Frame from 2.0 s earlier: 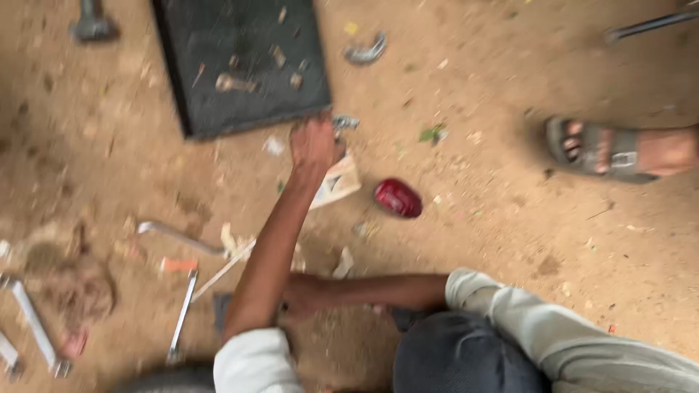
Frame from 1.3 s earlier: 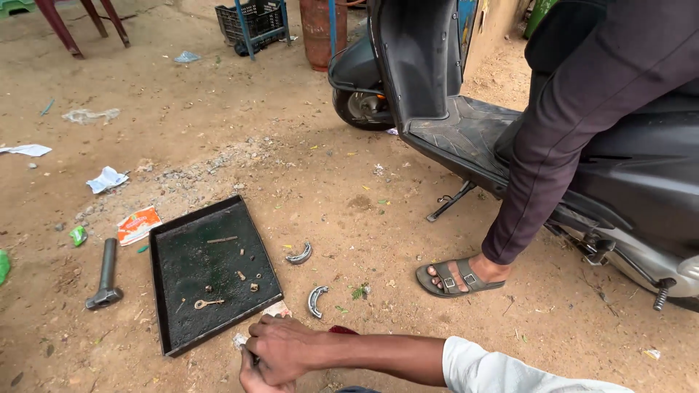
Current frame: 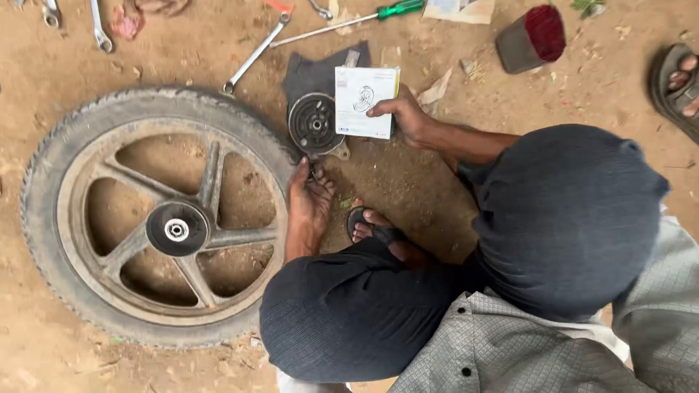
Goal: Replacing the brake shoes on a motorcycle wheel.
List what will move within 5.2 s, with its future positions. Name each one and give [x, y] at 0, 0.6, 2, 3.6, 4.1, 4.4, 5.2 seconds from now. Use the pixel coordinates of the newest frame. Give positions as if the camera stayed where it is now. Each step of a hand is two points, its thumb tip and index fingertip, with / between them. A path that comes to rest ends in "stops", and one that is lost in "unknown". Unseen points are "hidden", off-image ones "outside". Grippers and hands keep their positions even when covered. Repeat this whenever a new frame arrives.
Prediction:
green and white cardboard box: [366, 103] [311, 180] [292, 173] [290, 178] [297, 174] [297, 173] [300, 168]
worn orange hacksaw blade: [352, 58] [352, 58] [352, 58] [352, 58] [337, 131] [342, 135] [331, 146]
left hand: [305, 154]/[316, 154] [350, 194]/[279, 182] [305, 164]/[290, 180] [330, 161]/[269, 169] [324, 158]/[274, 170] [323, 157]/[275, 170] [331, 155]/[279, 164]
right hand: [379, 107]/[367, 90] [325, 187]/[309, 167] [315, 174]/[272, 155] [406, 31]/[402, 35] [334, 132]/[342, 118] [342, 137]/[348, 119] [306, 160]/[305, 157]

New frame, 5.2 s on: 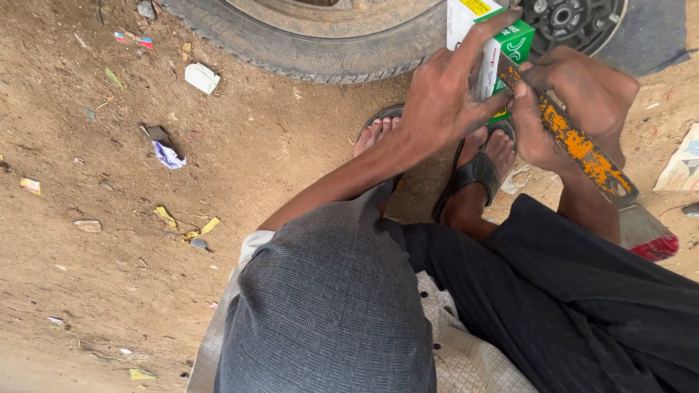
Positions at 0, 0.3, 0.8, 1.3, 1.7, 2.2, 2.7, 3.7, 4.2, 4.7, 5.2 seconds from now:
green and white cardboard box: [491, 52] [492, 55] [486, 56] [490, 74] [478, 22] [462, 52] [493, 77] [480, 46] [475, 39] [462, 47] [472, 45]
worn orange hacksaw blade: [570, 135] [577, 133] [587, 85] [600, 120] [655, 85] [695, 59] [618, 44] stops
left hand: [512, 96]/[507, 19] [513, 91]/[512, 20] [500, 83]/[493, 14] [483, 121]/[501, 17] [477, 90]/outside [469, 97]/outside [478, 115]/[507, 19] [460, 78]/outside [461, 82]/outside [448, 94]/outside [454, 86]/outside
right hand: [526, 79]/[534, 80] [531, 79]/[536, 85] [522, 54]/[528, 49] [519, 66]/[541, 35] [487, 89]/[485, 80] [631, 45]/[623, 59] [535, 101]/[550, 78] [480, 58]/[505, 41] [488, 39]/[513, 21] [497, 43]/[523, 13] [468, 70]/[495, 46]

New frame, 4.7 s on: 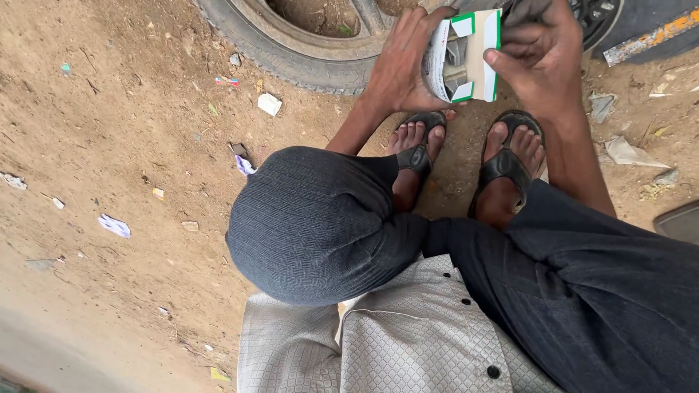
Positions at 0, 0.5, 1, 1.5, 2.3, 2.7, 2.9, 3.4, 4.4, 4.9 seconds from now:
green and white cardboard box: [461, 57] [474, 54] [471, 49] [471, 44] [462, 55] [466, 59] [471, 50] [468, 53] [518, 39] hidden
new curved brake shoe: hidden hidden hidden [604, 29] [688, 38] [665, 36] stops
new curved brake shoe: hidden hidden hidden [500, 62] [490, 72] [495, 75] [495, 69] [496, 74] [622, 111] [613, 102]
left hand: [463, 101]/[449, 11] [470, 94]/[460, 15] [477, 87]/[466, 10] [470, 86]/[441, 5] [471, 92]/[438, 15] [460, 94]/[441, 21] [471, 94]/[451, 16] [472, 93]/[452, 18] [491, 85]/outside unknown
right hand: [484, 48]/[506, 19] [470, 75]/[490, 51] [491, 60]/[499, 49] [611, 12]/[594, 9] [677, 41]/[688, 55] [533, 87]/[543, 80] [490, 93]/[519, 64] [498, 100]/[534, 92] [650, 137]/[671, 134] [627, 137]/[650, 147]

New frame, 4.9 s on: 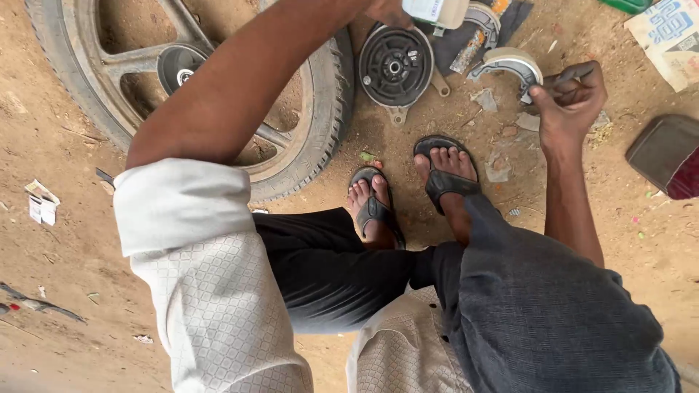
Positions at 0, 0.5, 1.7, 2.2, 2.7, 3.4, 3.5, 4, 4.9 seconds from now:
new curved brake shoe: [509, 63] [479, 46] [468, 15] [468, 15] [468, 15] [473, 16] [474, 16] [330, 141] [324, 194]
right hand: [534, 87]/[561, 85] [499, 55]/[524, 49] [441, 22]/[421, 29] [507, 41]/[506, 46] outside [477, 19]/[477, 30] [478, 22]/[474, 30] [361, 165]/[375, 155] [523, 138]/[526, 125]

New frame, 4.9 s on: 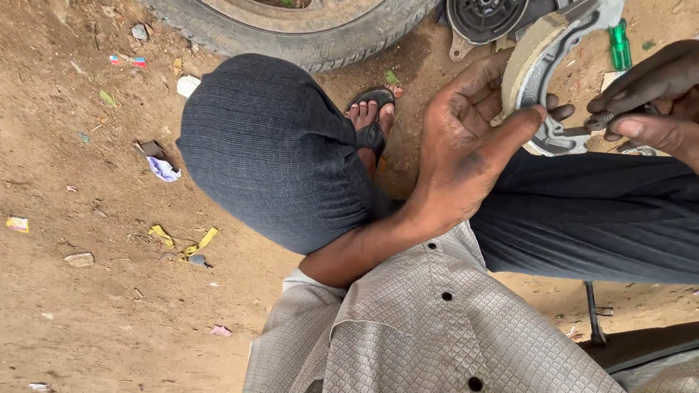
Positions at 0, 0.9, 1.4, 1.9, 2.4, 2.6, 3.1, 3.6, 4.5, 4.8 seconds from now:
small coil spring: [602, 119] [590, 121] [594, 130] [591, 125] [583, 110] [586, 104] [584, 107] [579, 104] [587, 114] [584, 109]
small coil spring: hidden hidden hidden hidden [639, 57] [636, 52] [617, 85] [613, 23] [590, 60] [589, 60]
left hand: [537, 112]/[531, 72] [551, 116]/[544, 70] [549, 118]/[542, 75] [557, 116]/[544, 71] [555, 114]/[539, 69] [561, 109]/[544, 62] [563, 110]/[543, 63] [551, 109]/[535, 64] [555, 117]/[541, 71] [557, 115]/[539, 68]
right hand: [613, 115]/[603, 109] [622, 123]/[616, 114] [642, 123]/[634, 119] [613, 120]/[609, 120] [624, 77]/[604, 73] [617, 72]/[597, 60] [619, 57]/[603, 56] [620, 31]/[586, 50] [581, 80]/[595, 66] [586, 80]/[576, 74]

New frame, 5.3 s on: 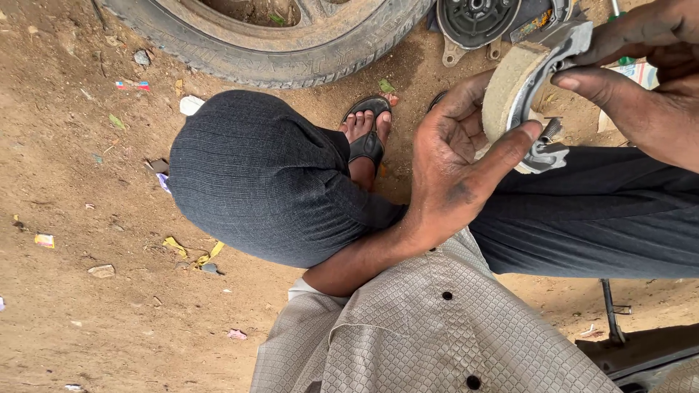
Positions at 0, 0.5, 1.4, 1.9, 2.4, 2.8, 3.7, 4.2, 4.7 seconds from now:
new curved brake shoe: [560, 11] [560, 11] [560, 11] [560, 11] [560, 11] [560, 11] [575, 13] outside outside
new curved brake shoe: [519, 91] [487, 64] outside outside outside outside outside outside [446, 55]
left hand: [530, 132]/[513, 86] [500, 103]/[486, 69] outside outside outside outside outside [574, 15]/outside [458, 44]/[447, 30]
right hand: [569, 81]/[561, 73] outside [529, 33]/[529, 24] [495, 41]/[493, 35] [531, 12]/[527, 4] [526, 9]/[520, 1] [550, 13]/[541, 25] [541, 10]/[540, 8] [496, 40]/[493, 15]

